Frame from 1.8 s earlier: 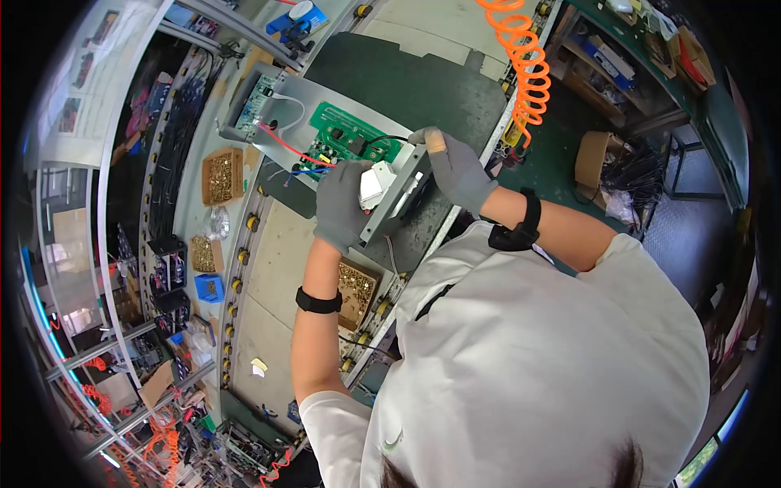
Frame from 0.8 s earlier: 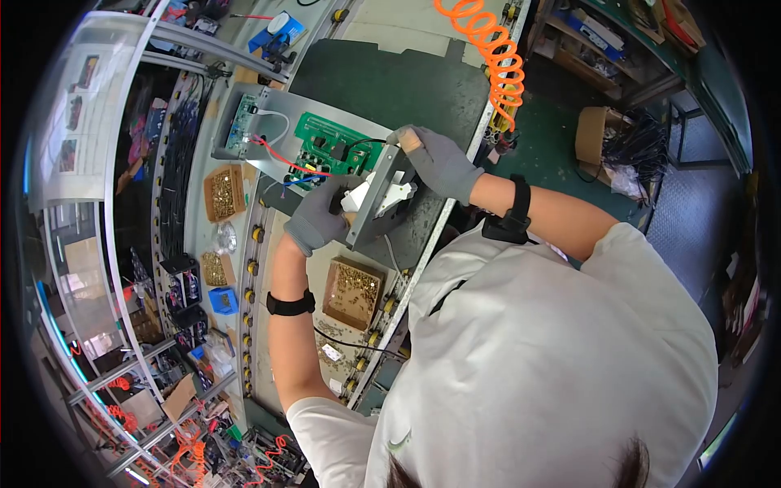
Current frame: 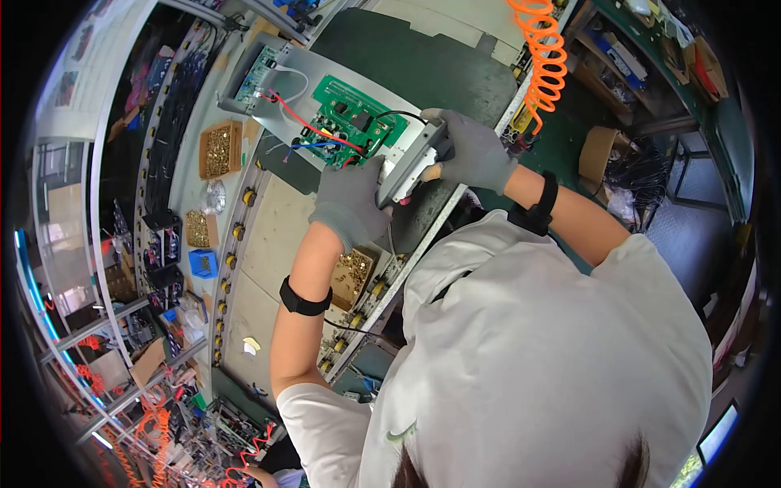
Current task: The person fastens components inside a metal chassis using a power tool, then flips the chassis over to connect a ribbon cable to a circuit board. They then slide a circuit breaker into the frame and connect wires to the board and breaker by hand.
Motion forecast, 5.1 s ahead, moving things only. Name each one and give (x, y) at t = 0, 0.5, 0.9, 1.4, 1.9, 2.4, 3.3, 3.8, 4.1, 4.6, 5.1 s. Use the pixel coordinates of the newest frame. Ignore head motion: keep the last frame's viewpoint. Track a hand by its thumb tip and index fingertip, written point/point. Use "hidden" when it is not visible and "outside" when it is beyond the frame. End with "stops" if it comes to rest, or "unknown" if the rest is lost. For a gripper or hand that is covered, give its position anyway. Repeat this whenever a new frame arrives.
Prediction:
pneumatic screwdriver with orange coiled hose: (517, 142) (517, 142) (517, 142) (517, 142) (517, 142) (517, 142) (519, 143) (534, 141) (529, 214) (492, 309) (480, 283)
left hand: (384, 209)/(376, 158) (372, 237)/(338, 208) (328, 309)/(320, 311) (333, 309)/(325, 311) (332, 307)/(329, 307) (331, 311)/(330, 310) (288, 335)/(284, 332) (404, 268)/(416, 259) (508, 242)/(518, 224) (479, 295)/(475, 261) (416, 279)/(427, 257)
right hand: (426, 175)/(429, 114) (438, 167)/(434, 111) (482, 182)/(474, 160) (509, 195)/(496, 183) (523, 198)/(520, 190) (534, 190)/(537, 181) (520, 149)/(523, 134) (539, 141)/(542, 129) (561, 207)/(542, 186) (550, 320)/(533, 290) (504, 274)/(488, 296)

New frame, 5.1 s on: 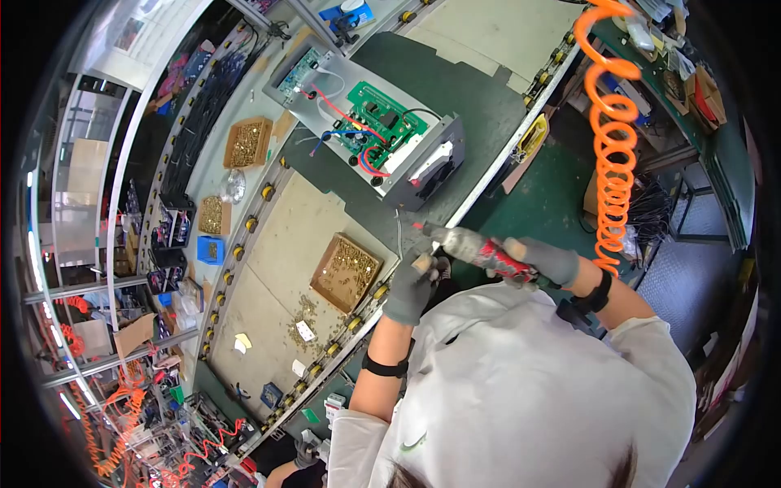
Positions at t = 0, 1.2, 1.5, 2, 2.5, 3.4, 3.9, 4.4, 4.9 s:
metal chassis with circuit board: (369, 122) (369, 122) (369, 122) (369, 122) (369, 122) (369, 122) (385, 141) (386, 139) (391, 143)
pneumatic screwdriver with orange coiled hose: (486, 254) (494, 277) (486, 282) (482, 285) (490, 281) (511, 268) (504, 248) (469, 231) (464, 229)
small brass screw: hidden (421, 240) (413, 249) (413, 256) (421, 251) (464, 211) (482, 202) (462, 191) hidden
left hand: (425, 257)/(436, 243) (397, 250)/(406, 240) (394, 255)/(397, 247) (397, 250)/(410, 250) (411, 242)/(417, 244) (419, 193)/(373, 156) (406, 192)/(401, 167) (395, 188)/(398, 165) (393, 188)/(396, 163)
right hand: (507, 244)/(492, 275) (511, 279)/(503, 291) (501, 289)/(499, 299) (501, 295)/(499, 300) (507, 296)/(507, 290) (524, 281)/(515, 285) (519, 259)/(502, 259) (483, 245)/(469, 244) (473, 248)/(469, 235)

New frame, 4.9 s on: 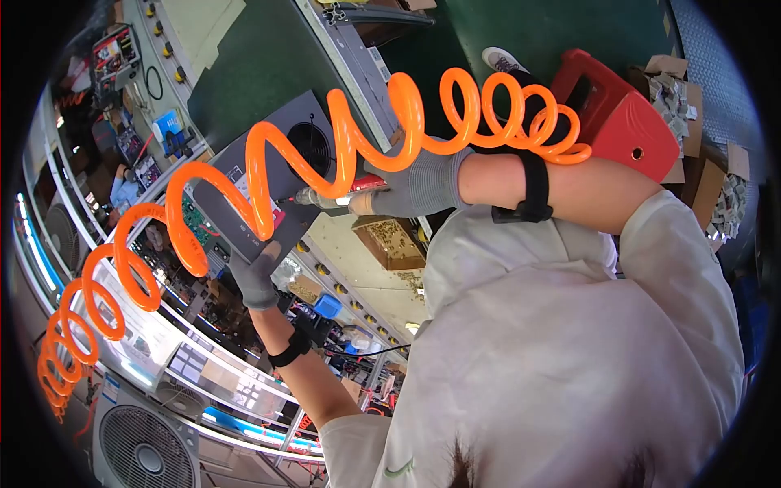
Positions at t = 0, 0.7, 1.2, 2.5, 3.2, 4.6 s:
metal chassis with circuit board: (254, 189) (247, 192) (247, 193) (214, 246) (214, 246) (234, 198)
white circuit breaker: (254, 205) (252, 206) (252, 208) (243, 222) (243, 222) (253, 202)
pneumatic screwdriver with orange coiled hose: (344, 192) (324, 196) (324, 199) (376, 256) (384, 265) (306, 230)
small brass screw: hidden hidden hidden (312, 257) (322, 263) (240, 250)
left hand: (271, 246)/(255, 222) (269, 247)/(253, 218) (271, 245)/(256, 220) (296, 279)/(303, 248) (304, 269)/(304, 254) (269, 229)/(245, 224)
right hand: (368, 200)/(363, 179) (337, 223)/(376, 187) (337, 224)/(370, 188) (398, 295)/(425, 246) (403, 301)/(436, 253) (320, 264)/(362, 218)

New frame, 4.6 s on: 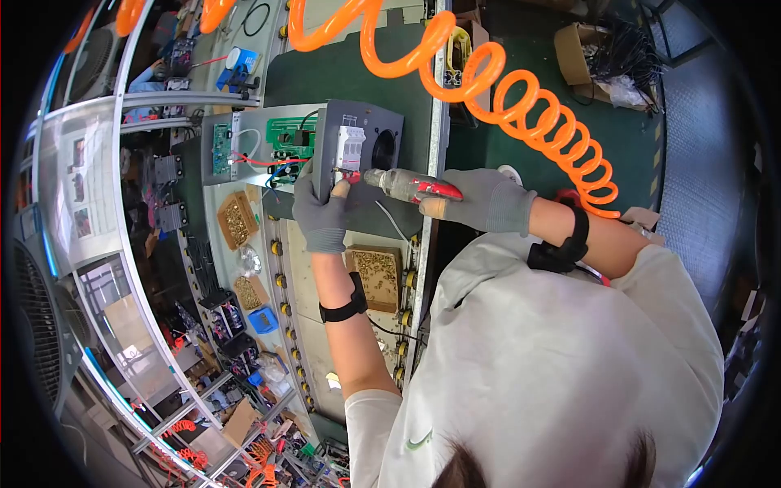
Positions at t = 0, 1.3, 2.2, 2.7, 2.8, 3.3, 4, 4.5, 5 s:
metal chassis with circuit board: (305, 146) (298, 147) (295, 150) (295, 150) (295, 150) (295, 150) (288, 151) (310, 116) (310, 104)
white circuit breaker: (349, 152) (351, 150) (349, 157) (349, 157) (349, 157) (349, 157) (312, 172) (314, 109) (309, 110)
pneumatic screwdriver with orange coiled hose: (415, 187) (414, 185) (517, 101) (466, 83) (468, 85) hidden hidden hidden hidden
white ribbon cable: (392, 220) (392, 220) (392, 220) (392, 220) (392, 220) (392, 220) (367, 197) (342, 173) (366, 187)
left hand: (344, 182)/(319, 167) (345, 180)/(321, 175) (317, 202)/(294, 202) (388, 315)/(384, 315) (401, 317)/(398, 317) (397, 247)/(387, 241) (374, 219)/(371, 221) (339, 202)/(335, 204) (331, 178)/(326, 171)
right hand: (427, 209)/(450, 204) (411, 216)/(438, 203) (526, 109)/(532, 93) (481, 85)/(478, 70) (476, 80)/(472, 67) (392, 87)/(391, 78) (309, 211)/(305, 211) (319, 125)/(327, 111) (316, 121)/(327, 114)

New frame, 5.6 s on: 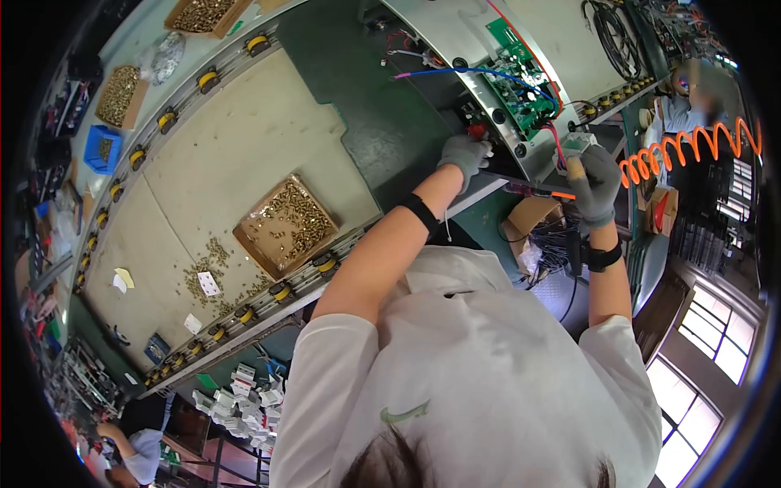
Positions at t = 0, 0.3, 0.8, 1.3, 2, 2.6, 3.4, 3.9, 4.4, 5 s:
metal chassis with circuit board: (503, 79) (506, 79) (504, 80) (502, 74) (478, 74) stops
white circuit breaker: (577, 145) (579, 146) (580, 148) (583, 146) (576, 162) stops
white ribbon cable: (447, 226) (447, 226) (447, 226) (447, 226) (443, 181) (413, 157) (416, 135) (436, 114) (433, 157) (443, 165)
left hand: (492, 144)/(490, 142) (457, 163)/(453, 160) (478, 144)/(482, 156) (404, 176)/(390, 195) (446, 185)/(444, 205) (393, 173)/(387, 166) (411, 149)/(400, 106) (447, 121)/(446, 102) (433, 124)/(426, 121) (469, 132)/(467, 128)
right hand: (572, 161)/(574, 167) (572, 159)/(573, 163) (570, 160)/(576, 168) (570, 163)/(576, 169) (477, 194)/(465, 179) (420, 162)/(410, 148) (422, 136)/(424, 131) (435, 133)/(431, 123) (485, 162)/(491, 136) (502, 159)/(507, 142)

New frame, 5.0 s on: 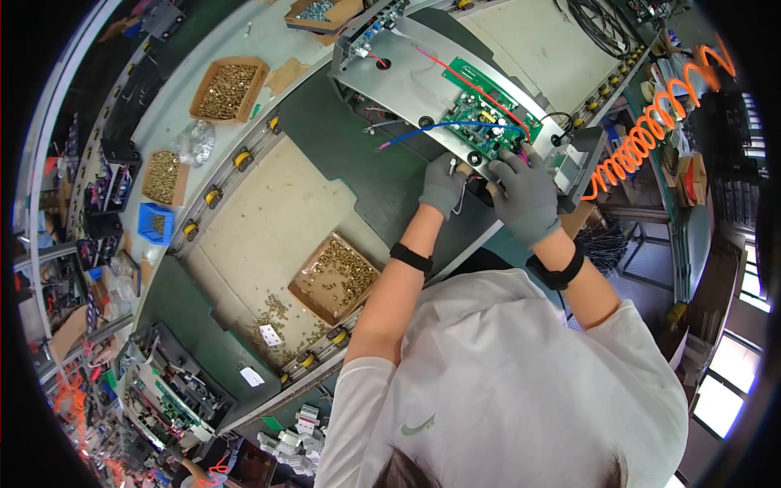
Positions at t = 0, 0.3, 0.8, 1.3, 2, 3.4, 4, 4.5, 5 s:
white ribbon cable: (460, 200) (458, 202) (465, 204) (465, 205) (452, 200) (464, 197) (467, 199) (475, 192) (480, 148)
left hand: (470, 167)/(468, 164) (472, 170)/(469, 165) (470, 167)/(463, 156) (473, 166)/(467, 156) (436, 164)/(419, 161) (470, 167)/(474, 156) (471, 171)/(459, 157) (467, 167)/(458, 161) (465, 190)/(453, 175)
right hand: (496, 185)/(496, 169) (500, 184)/(498, 171) (497, 157)/(477, 149) (484, 152)/(467, 149) (487, 158)/(479, 156) (496, 153)/(488, 146) (485, 160)/(479, 151) (477, 163)/(471, 159) (496, 125)/(498, 125)

